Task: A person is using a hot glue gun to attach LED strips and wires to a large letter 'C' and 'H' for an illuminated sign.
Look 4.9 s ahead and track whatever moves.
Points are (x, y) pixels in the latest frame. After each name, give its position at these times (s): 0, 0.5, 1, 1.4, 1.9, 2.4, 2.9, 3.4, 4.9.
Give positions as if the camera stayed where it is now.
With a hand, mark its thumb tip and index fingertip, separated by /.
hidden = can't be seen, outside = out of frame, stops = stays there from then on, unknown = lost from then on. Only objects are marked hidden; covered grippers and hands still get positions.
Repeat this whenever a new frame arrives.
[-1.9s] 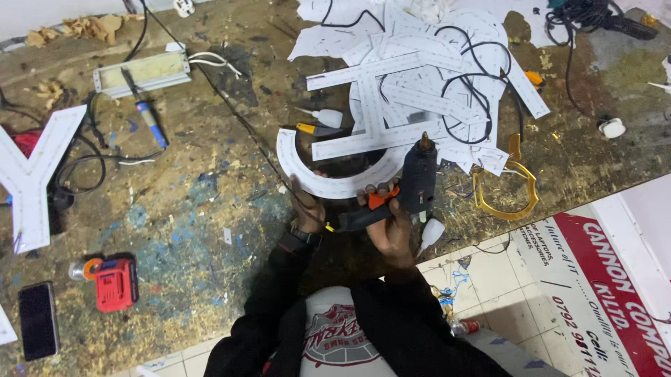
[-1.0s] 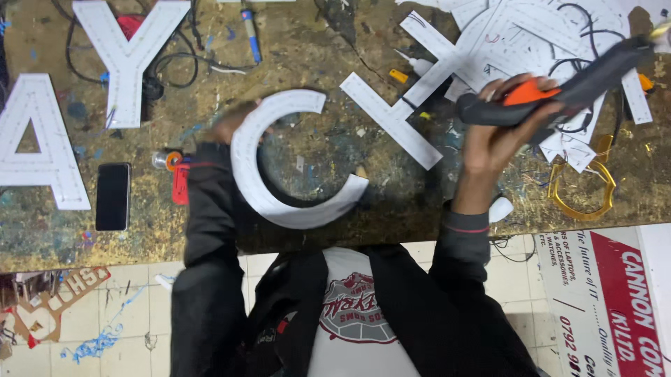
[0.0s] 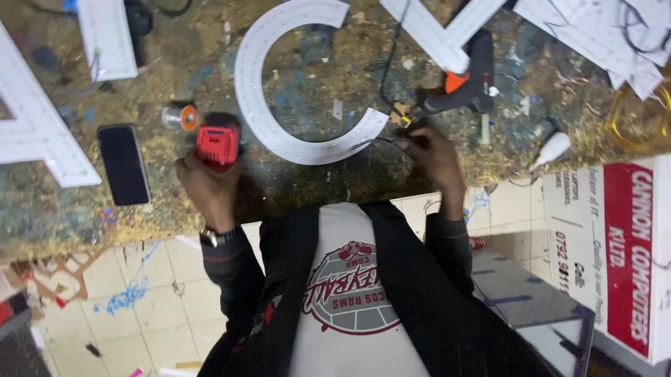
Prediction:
white letter C with LED strip: (250, 82) (250, 82) (243, 94) (229, 110) (226, 104) stops
red battery pack: (217, 143) (331, 90) (335, 82) stops
left hand: (237, 164)/(196, 149) (329, 105)/(335, 75) (327, 173)/(327, 147) (353, 168)/(344, 151) (358, 139)/(359, 142) (342, 137)/(348, 134) (338, 147)/(345, 140) (351, 140)/(349, 137) (343, 143)/(346, 141)
right hand: (396, 142)/(408, 135) (386, 154)/(388, 151) (396, 159)/(393, 153) (362, 142)/(359, 140) (367, 133)/(365, 132) (385, 116)/(391, 123) (349, 139)/(354, 134) (368, 134)/(366, 130) (361, 126)/(370, 142)

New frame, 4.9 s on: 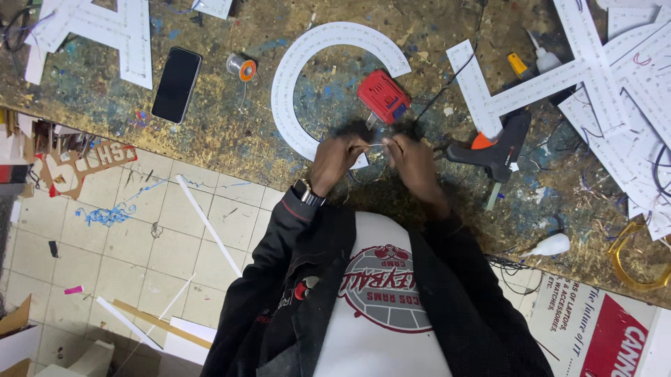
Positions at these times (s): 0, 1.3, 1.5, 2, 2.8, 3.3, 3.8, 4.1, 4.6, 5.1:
red battery pack: (384, 97) (384, 97) (384, 97) (384, 97) (384, 97) (379, 94) (389, 117) (391, 108) stops
left hand: (366, 145)/(369, 145) (371, 164)/(372, 168) (366, 152)/(369, 159) (376, 145)/(373, 145) (369, 141)/(367, 141) (363, 136)/(371, 131) (341, 140)/(340, 137) (347, 142)/(346, 137) (373, 137)/(374, 139) (387, 131)/(388, 132)
right hand: (388, 137)/(389, 156) (377, 160)/(379, 154) (376, 144)/(380, 135) (383, 146)/(399, 161) (376, 153)/(377, 167) (385, 122)/(403, 80) (407, 120)/(388, 93) (406, 116)/(405, 99) (389, 144)/(392, 160) (397, 131)/(391, 133)

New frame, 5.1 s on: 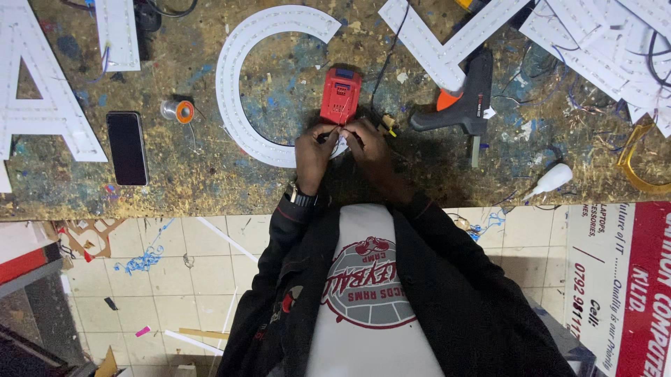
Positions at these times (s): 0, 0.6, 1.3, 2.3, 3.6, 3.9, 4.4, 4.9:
left hand: (338, 128)/(340, 128) (336, 132)/(337, 128) (330, 122)/(334, 127) (341, 134)/(334, 133) (334, 131)/(330, 125) (333, 132)/(330, 124) (334, 130)/(330, 123) (333, 143)/(322, 129)
right hand: (345, 128)/(341, 130) (335, 125)/(335, 133) (331, 120)/(335, 133) (333, 121)/(339, 137) (342, 129)/(346, 125) (346, 130)/(348, 123) (341, 123)/(344, 120) (334, 134)/(340, 130)

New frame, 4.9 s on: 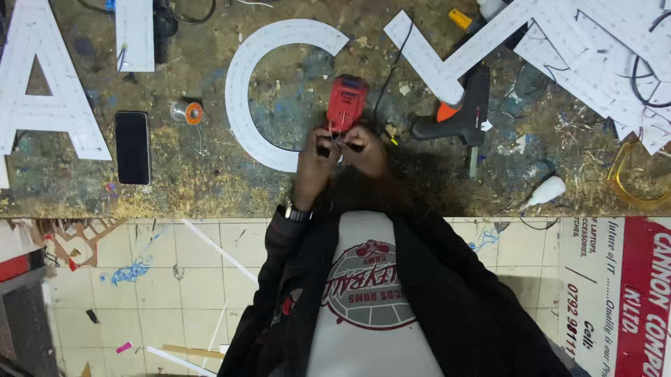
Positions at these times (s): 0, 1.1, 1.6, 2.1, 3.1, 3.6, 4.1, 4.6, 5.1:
white letter C with LED strip: (237, 84) (236, 101) (227, 58) (217, 60) (195, 64) (200, 68) (199, 63) (192, 68) (196, 65)
black hot glue gun: (471, 111) (570, 120) (415, 117) (337, 106) (320, 155) (315, 153) (304, 144) (272, 140) (257, 143)
left hand: (339, 146)/(329, 133) (315, 183)/(311, 143) (255, 148)/(270, 125) (283, 143)/(281, 138) (253, 165)/(242, 160) (254, 164)/(248, 162) (254, 165)/(244, 170) (250, 170)/(243, 173) (251, 172)/(244, 175)
right hand: (339, 140)/(345, 137) (531, 121)/(509, 102) (400, 127)/(397, 121) (333, 125)/(342, 116) (312, 163)/(333, 152) (309, 163)/(330, 148) (300, 154)/(319, 144) (267, 149)/(289, 135) (248, 149)/(273, 140)

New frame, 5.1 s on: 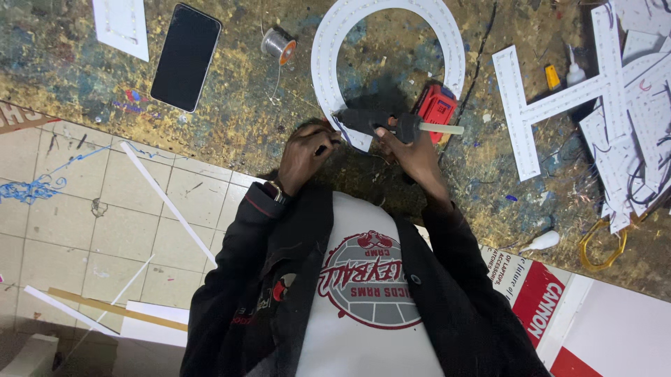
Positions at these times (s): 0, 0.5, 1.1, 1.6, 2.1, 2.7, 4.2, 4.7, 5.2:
black hot glue gun: (380, 123) (384, 123) (393, 128) (385, 125) (384, 124) (382, 124) (377, 89) (374, 85) (380, 79)
left hand: (336, 146)/(329, 146) (337, 143)/(329, 145) (336, 140)/(329, 148) (341, 142)/(332, 148) (341, 141)/(338, 139) (336, 143)/(338, 138) (340, 144)/(335, 148) (344, 169)/(342, 154) (347, 168)/(342, 156)
right hand: (378, 128)/(390, 125) (385, 126)/(390, 138) (393, 135)/(404, 128) (379, 137)/(391, 129) (385, 135)/(391, 131) (375, 140)/(390, 129) (382, 102)/(388, 95) (372, 96)/(373, 94) (379, 87)/(383, 83)

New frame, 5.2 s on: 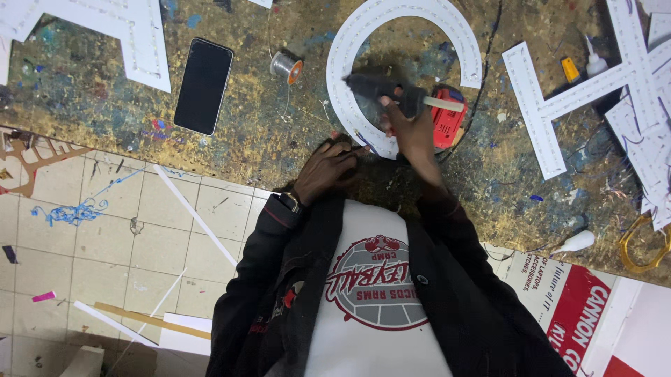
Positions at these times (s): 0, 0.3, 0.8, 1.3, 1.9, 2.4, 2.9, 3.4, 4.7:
black hot glue gun: (386, 91) (390, 89) (411, 63) (395, 44) (402, 45) (406, 50) (454, 22) (439, 21) (481, 26)
right hand: (384, 100)/(390, 95) (388, 96)/(392, 92) (414, 68)/(424, 65) (391, 45)/(390, 56) (399, 47)/(400, 54) (404, 53)/(401, 61) (457, 19)/(454, 19) (440, 18)/(439, 19) (475, 15)/(476, 27)

